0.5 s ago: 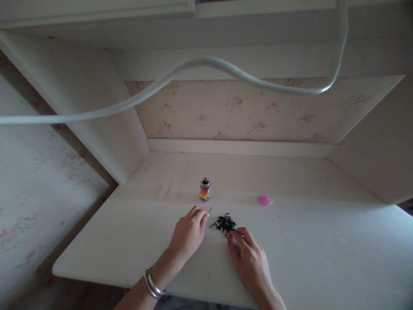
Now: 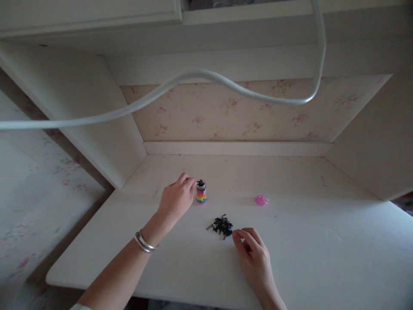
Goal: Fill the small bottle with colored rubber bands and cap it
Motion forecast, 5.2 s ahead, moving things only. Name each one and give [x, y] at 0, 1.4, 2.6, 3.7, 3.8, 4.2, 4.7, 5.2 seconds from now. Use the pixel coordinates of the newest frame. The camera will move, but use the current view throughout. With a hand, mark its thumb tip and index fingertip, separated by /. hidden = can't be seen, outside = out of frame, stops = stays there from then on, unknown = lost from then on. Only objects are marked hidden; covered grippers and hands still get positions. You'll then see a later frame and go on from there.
black rubber band: [231, 232] [200, 182] hidden hidden hidden hidden hidden hidden
black rubber band: [210, 227] [210, 227] [210, 227] [210, 227] [210, 227] [210, 227] [198, 202] [199, 181]
left hand: [195, 184]/[195, 185] [198, 241]/[204, 237] [196, 243]/[202, 241] [198, 241]/[203, 238] [200, 240]/[203, 235] [203, 229]/[207, 232] [195, 203]/[196, 206] [196, 182]/[197, 183]
right hand: [236, 236]/[233, 237] [205, 181]/[204, 183] [202, 191]/[197, 192] [218, 193]/[212, 187] [222, 202]/[217, 197] [225, 241]/[224, 243] [230, 214]/[224, 213] [229, 216]/[226, 217]

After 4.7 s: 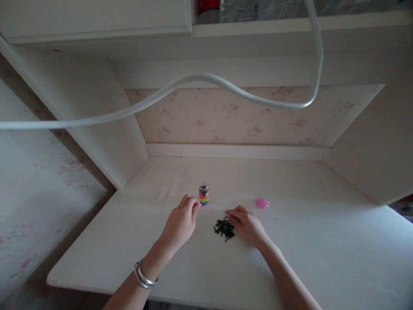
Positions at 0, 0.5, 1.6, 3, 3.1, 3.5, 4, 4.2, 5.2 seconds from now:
black rubber band: [201, 203] [202, 182] hidden hidden hidden hidden hidden hidden hidden
black rubber band: hidden [226, 220] [205, 183] hidden hidden hidden hidden hidden hidden
black rubber band: hidden hidden hidden hidden hidden [214, 225] [202, 186] [203, 181] hidden
left hand: [198, 204]/[199, 207] [199, 184]/[200, 184] [194, 238]/[199, 240] [209, 230]/[214, 231] [210, 228]/[214, 230] [211, 225]/[212, 230] [197, 188]/[198, 188] [197, 183]/[200, 182] [193, 238]/[198, 240]
right hand: [232, 216]/[226, 215] [231, 218]/[228, 219] [211, 183]/[209, 185] [225, 245]/[228, 247] [226, 244]/[228, 246] [229, 242]/[229, 244] [233, 240]/[230, 241] [235, 240]/[231, 241] [223, 198]/[220, 199]

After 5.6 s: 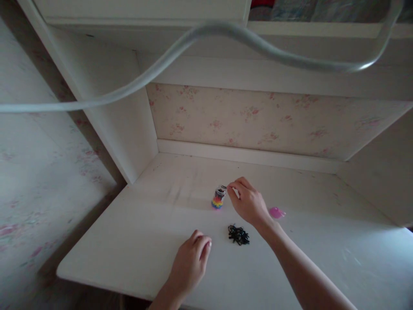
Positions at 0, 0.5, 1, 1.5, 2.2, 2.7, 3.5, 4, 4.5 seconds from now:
black rubber band: hidden hidden hidden hidden [223, 202] [223, 188] hidden hidden hidden
black rubber band: hidden hidden hidden hidden hidden hidden [248, 226] [245, 222] [227, 190]
left hand: [208, 243]/[213, 246] [207, 244]/[212, 246] [208, 244]/[213, 247] [229, 241]/[231, 239] [220, 204]/[220, 204] [221, 187]/[220, 188] [226, 236]/[228, 236] [237, 248]/[239, 249] [235, 247]/[236, 253]
right hand: [230, 188]/[228, 190] [224, 187]/[223, 191] [240, 193]/[237, 198] [244, 244]/[243, 242] [246, 246]/[241, 244] [249, 244]/[242, 243] [256, 234]/[251, 233] [251, 223]/[247, 224] [232, 188]/[229, 190]

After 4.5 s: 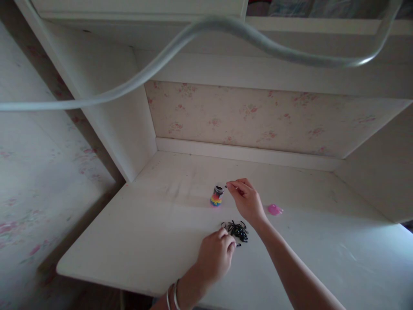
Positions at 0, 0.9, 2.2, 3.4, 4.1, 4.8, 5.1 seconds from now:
black rubber band: [238, 245] [237, 247] [223, 186] hidden hidden hidden hidden
black rubber band: hidden hidden hidden [226, 188] [218, 185] hidden hidden
black rubber band: [223, 225] [223, 225] [223, 225] [223, 224] [220, 221] [223, 220] [224, 216]
left hand: [233, 243]/[234, 248] [231, 246]/[235, 250] [219, 184]/[220, 184] [219, 232]/[222, 225] [218, 231]/[219, 228] [220, 222]/[220, 223] [221, 216]/[222, 218]
right hand: [230, 185]/[227, 187] [239, 201]/[236, 204] [242, 240]/[238, 239] [234, 189]/[230, 191] [222, 183]/[220, 186] [250, 226]/[247, 228] [251, 226]/[242, 218]

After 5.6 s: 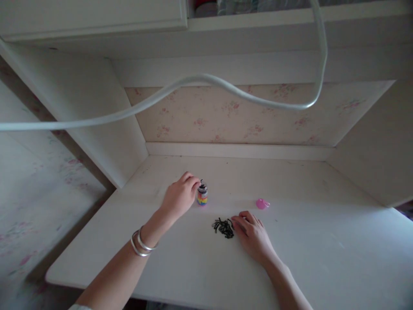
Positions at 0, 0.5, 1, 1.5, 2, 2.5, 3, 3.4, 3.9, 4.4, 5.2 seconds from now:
black rubber band: hidden [230, 221] [235, 216] [209, 187] [200, 183] hidden hidden hidden hidden hidden hidden
black rubber band: hidden hidden hidden hidden hidden hidden [215, 225] [209, 203] [203, 184] hidden hidden
black rubber band: hidden hidden hidden hidden hidden hidden hidden hidden [234, 224] [235, 216] [199, 184]
left hand: [198, 184]/[199, 185] [196, 184]/[198, 185] [209, 234]/[212, 230] [212, 229]/[212, 230] [213, 232]/[213, 229] [213, 230]/[214, 227] [210, 224]/[213, 226] [203, 202]/[205, 204] [199, 184]/[200, 184] [189, 191]/[192, 192] [188, 241]/[194, 243]
right hand: [236, 223]/[231, 220] [235, 225]/[233, 225] [238, 217]/[236, 216] [211, 189]/[210, 188] [202, 184]/[200, 182] [228, 210]/[224, 207] [236, 225]/[231, 221] [238, 223]/[235, 224] [239, 223]/[235, 224] [239, 217]/[236, 219] [202, 183]/[200, 184]

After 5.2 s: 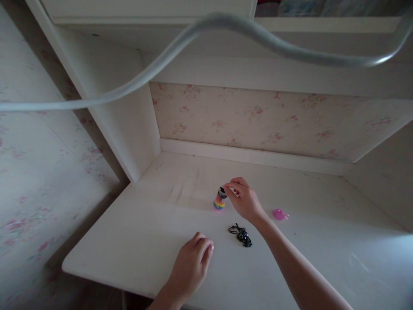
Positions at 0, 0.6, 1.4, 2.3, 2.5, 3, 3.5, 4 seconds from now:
black rubber band: hidden hidden [236, 229] [225, 189] hidden hidden hidden hidden
left hand: [210, 246]/[215, 249] [215, 247]/[218, 247] [231, 231]/[232, 234] [221, 187]/[222, 188] [212, 191]/[224, 187] [214, 196]/[225, 196] [213, 192]/[224, 195] [211, 191]/[227, 190]
right hand: [227, 188]/[223, 187] [252, 219]/[249, 221] [256, 229]/[252, 230] stops

